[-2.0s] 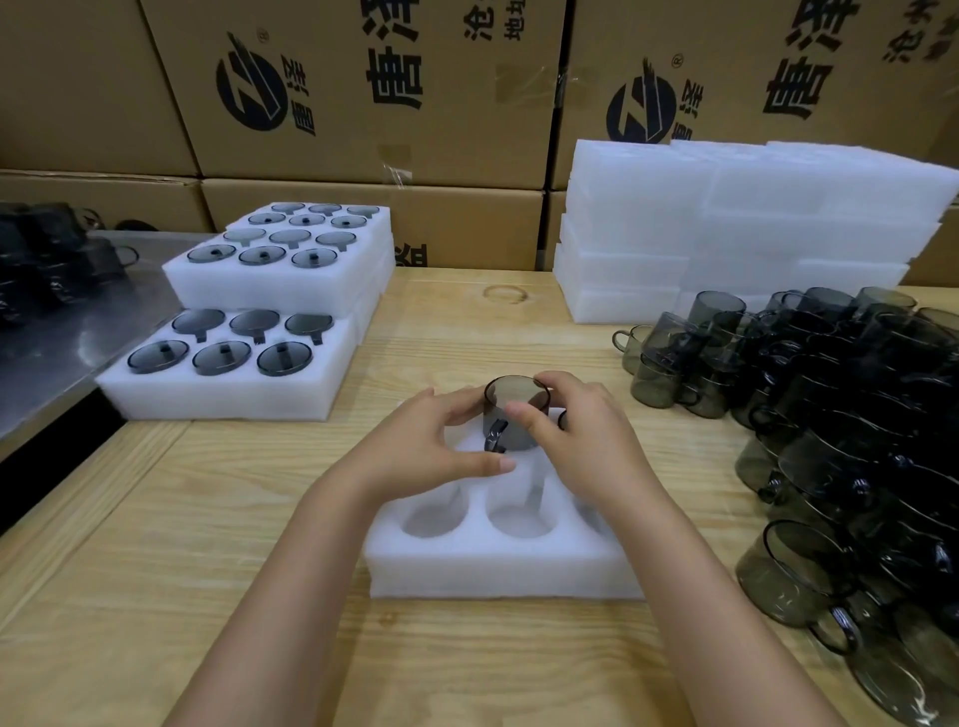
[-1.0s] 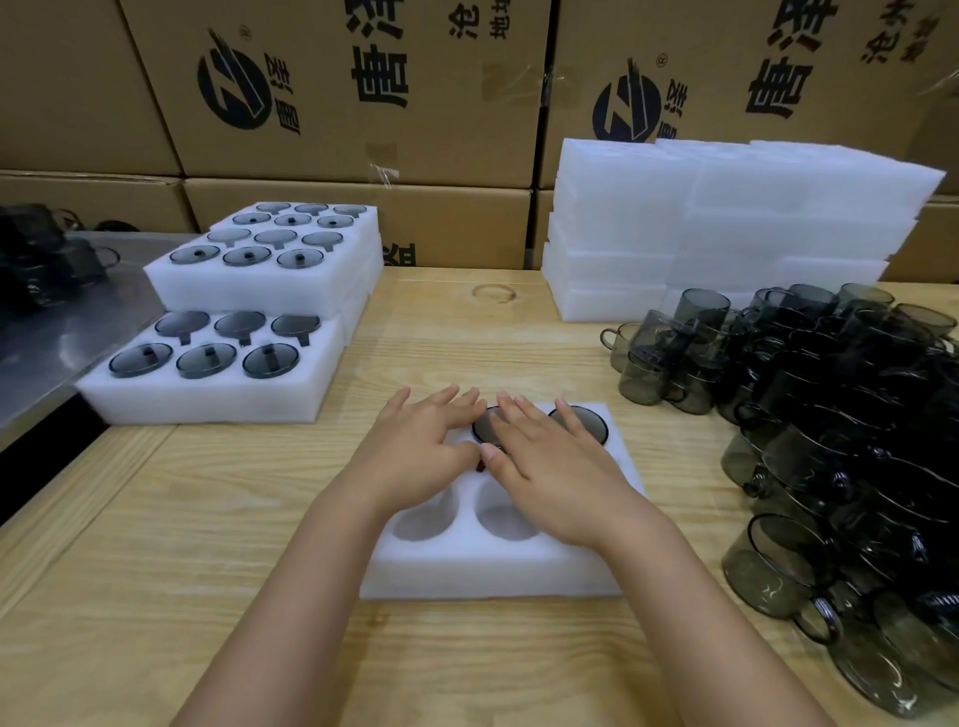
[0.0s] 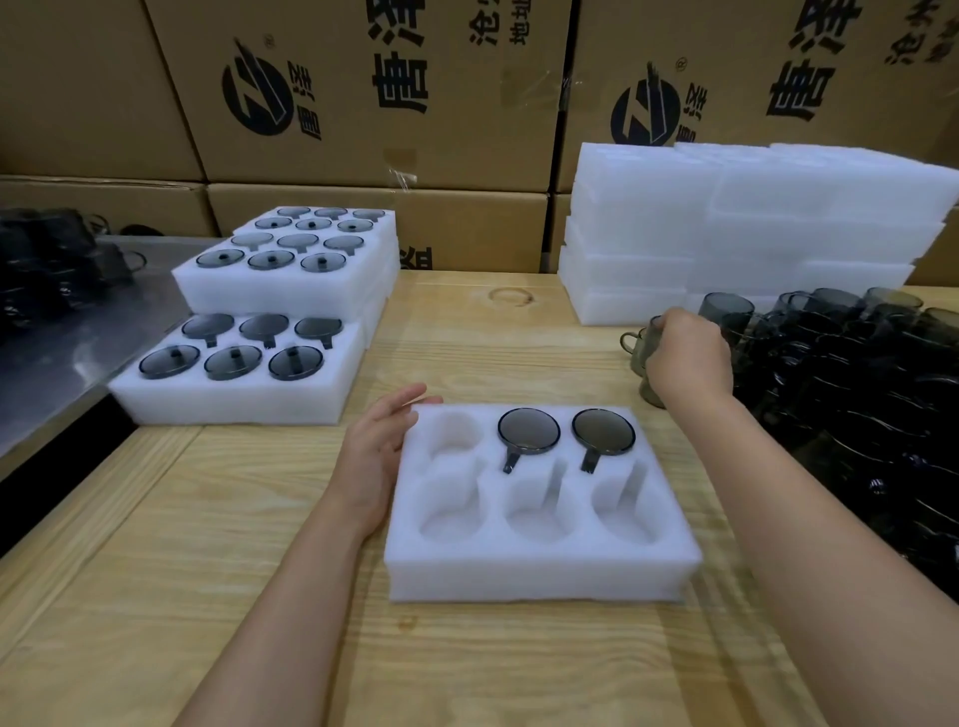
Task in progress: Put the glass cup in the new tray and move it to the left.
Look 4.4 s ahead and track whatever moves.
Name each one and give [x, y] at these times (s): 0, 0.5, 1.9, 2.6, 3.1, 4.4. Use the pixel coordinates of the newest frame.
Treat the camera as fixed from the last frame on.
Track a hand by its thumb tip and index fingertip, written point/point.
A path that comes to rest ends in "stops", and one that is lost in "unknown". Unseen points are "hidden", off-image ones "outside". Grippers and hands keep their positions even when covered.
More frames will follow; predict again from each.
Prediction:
smoky glass cup: [659, 345] [498, 391] [445, 417] [452, 424] [438, 443] [462, 434]
left hand: [419, 419]/[430, 392] [430, 412]/[449, 397] [423, 415]/[424, 405] [432, 439]/[443, 388] [422, 422]/[437, 386] [436, 425]/[444, 383]
right hand: [677, 348]/[666, 328] [491, 375]/[535, 391] [446, 424]/[462, 410] [454, 433]/[453, 371] [401, 383]/[413, 357] [661, 387]/[650, 377]

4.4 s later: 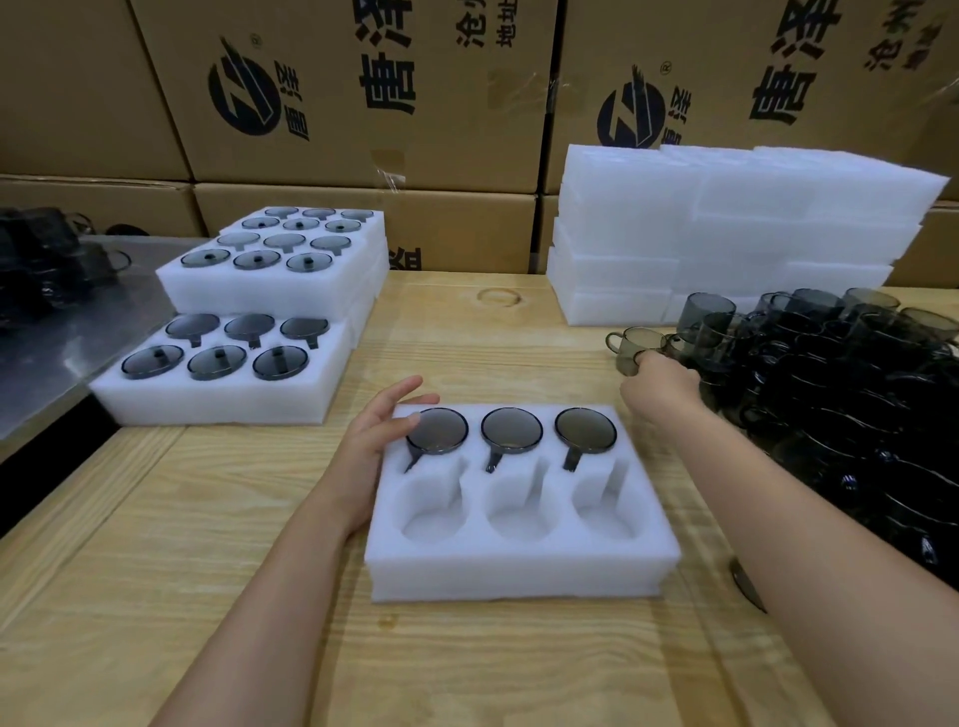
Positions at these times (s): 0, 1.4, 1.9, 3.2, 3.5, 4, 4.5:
smoky glass cup: [659, 375] [633, 433] [644, 486] [619, 495] [624, 512] stops
smoky glass cup: [752, 582] [752, 582] [752, 582] [752, 582] [752, 582] [780, 556] [679, 422]
left hand: [418, 423]/[428, 382] [623, 472]/[619, 381] [621, 522]/[628, 441] [574, 487]/[622, 470] [541, 437]/[553, 417] [357, 422]/[374, 407] [410, 415]/[416, 390]
right hand: [644, 386]/[635, 376] [587, 448]/[603, 421] [607, 516]/[599, 455] [576, 482]/[583, 410] [597, 447]/[605, 412] [740, 518]/[731, 501] [702, 450]/[675, 397]

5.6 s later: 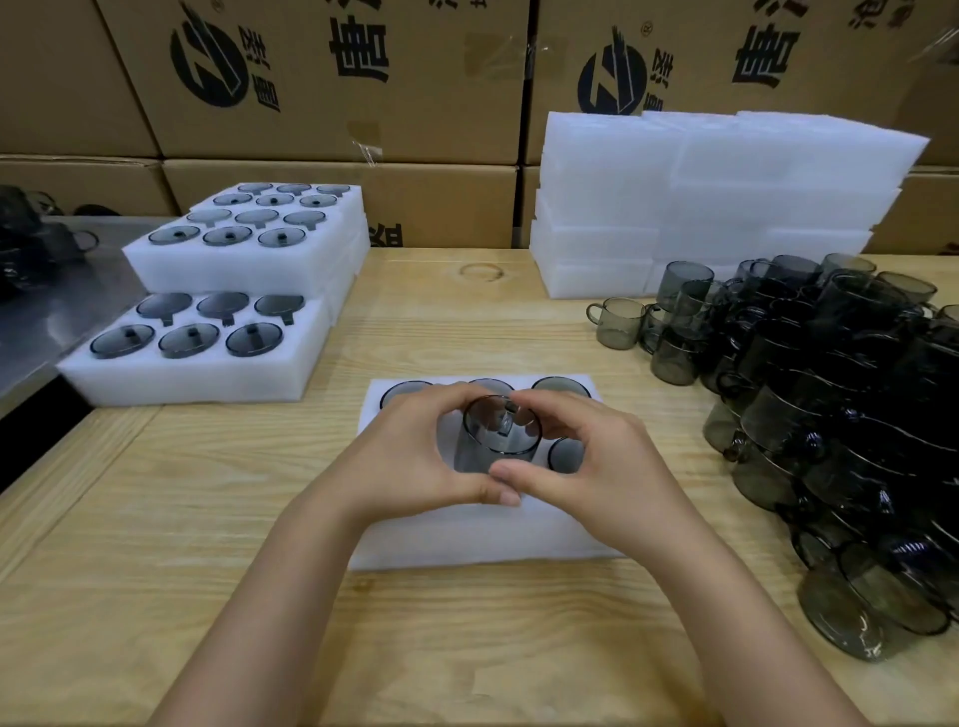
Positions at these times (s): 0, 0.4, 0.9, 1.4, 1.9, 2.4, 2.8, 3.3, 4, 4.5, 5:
smoky glass cup: [498, 435] [504, 452] [505, 462] [496, 470] [501, 466] [491, 468] stops
smoky glass cup: [619, 322] [619, 322] [619, 322] [619, 322] [619, 322] [619, 322] [610, 322] [526, 318] [429, 374] [432, 384] [386, 449]
left hand: [525, 500]/[524, 407] [519, 508]/[526, 420] [481, 447]/[502, 415] [467, 420]/[478, 356] [380, 375]/[389, 353] [384, 391]/[393, 367] [385, 387]/[396, 367] [373, 368]/[370, 340] [418, 391]/[404, 317] [397, 374]/[415, 347] [375, 423]/[415, 400]
right hand: [489, 465]/[497, 395] [481, 482]/[488, 400] [483, 492]/[492, 428] [460, 424]/[469, 361] [448, 446]/[452, 389] [571, 305]/[576, 299] [611, 331]/[600, 315] [539, 310]/[519, 290] [455, 377]/[447, 305] [401, 419]/[445, 337] [332, 507]/[401, 419]

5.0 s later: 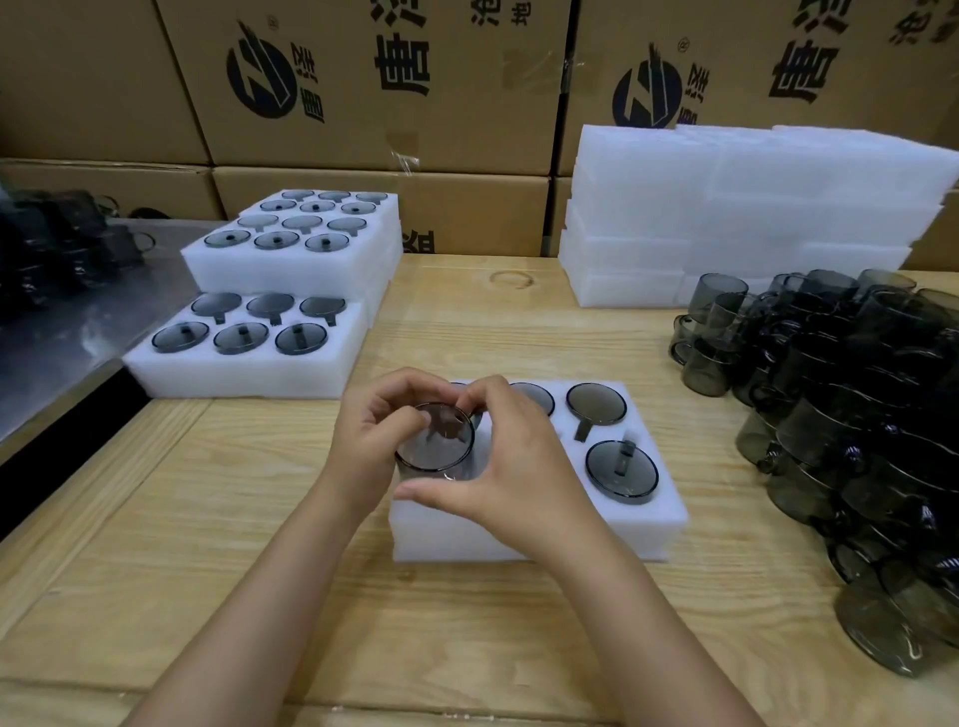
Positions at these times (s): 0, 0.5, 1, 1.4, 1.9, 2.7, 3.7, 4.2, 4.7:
white foam tray: [533, 472] [533, 472] [533, 472] [533, 472] [533, 472] [533, 472] [368, 344] [232, 305] [236, 298]
smoky glass cup: [437, 445] [450, 455] [452, 460] [448, 464] [337, 398] [157, 292] stops
left hand: [422, 421]/[462, 401] [440, 385]/[451, 406] [443, 413]/[463, 408] [438, 384]/[465, 346] [485, 428]/[518, 399] [499, 442]/[478, 392] [210, 343]/[221, 327] unknown
right hand: [388, 498]/[450, 418] [418, 484]/[462, 424] [409, 502]/[459, 439] [437, 401]/[439, 360] [423, 474]/[401, 401] [579, 383]/[582, 358] [469, 326]/[457, 304] [314, 283]/[355, 284] [353, 289]/[362, 297]

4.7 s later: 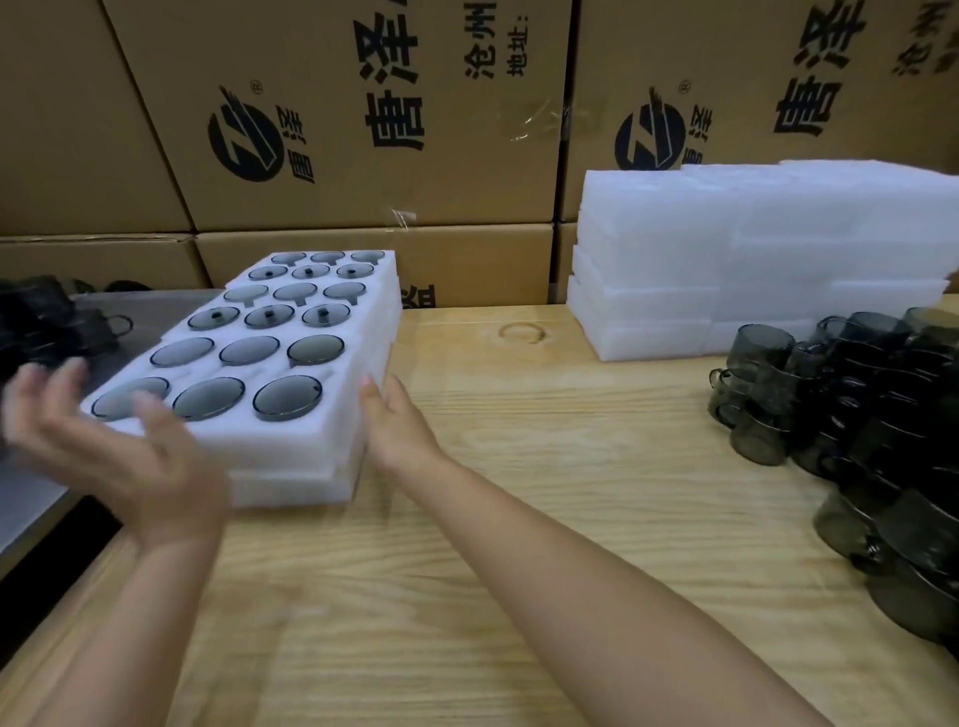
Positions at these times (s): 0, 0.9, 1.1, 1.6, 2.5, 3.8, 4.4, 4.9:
white foam tray: [659, 205] [659, 205] [662, 198] [590, 228] [641, 606] [717, 716] stops
smoky glass cup: hidden hidden hidden hidden hidden [728, 507] [753, 532] [733, 533]
left hand: [136, 394]/[86, 372] [544, 527]/[523, 503] [548, 515]/[526, 503] [531, 485]/[512, 457] [480, 554]/[468, 460] [493, 547]/[485, 472] [688, 535]/[712, 444] [653, 495]/[670, 455]
right hand: [360, 376]/[369, 378] [640, 221]/[667, 160] [620, 222]/[649, 188] [614, 295]/[636, 289] [802, 558]/[744, 549] [687, 510]/[692, 523] [699, 493]/[718, 467] [682, 505]/[716, 456]

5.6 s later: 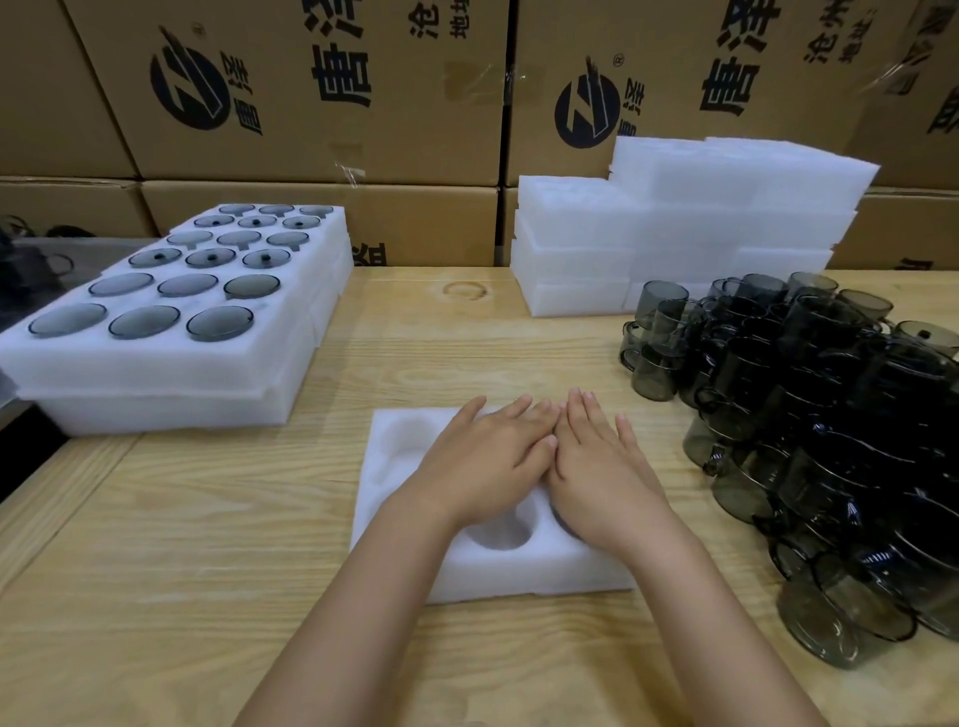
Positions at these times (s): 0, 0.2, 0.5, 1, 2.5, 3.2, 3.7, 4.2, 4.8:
smoky glass cup: [709, 441] [709, 441] [709, 441] [712, 437] [603, 385] [519, 419] [511, 434] stops
left hand: [546, 433]/[563, 395] [553, 436]/[565, 395] [412, 385]/[424, 357] [400, 427]/[414, 392] [422, 438]/[434, 401] [526, 467]/[503, 368] [501, 442]/[493, 400] [487, 427]/[496, 409] [420, 432]/[427, 405]
right hand: [552, 435]/[556, 388] [551, 439]/[558, 392] [537, 441]/[559, 394] [675, 446]/[686, 443] [583, 383]/[596, 390] [493, 413]/[518, 368] [491, 436]/[501, 397] [479, 453]/[495, 396] [603, 319]/[622, 302]

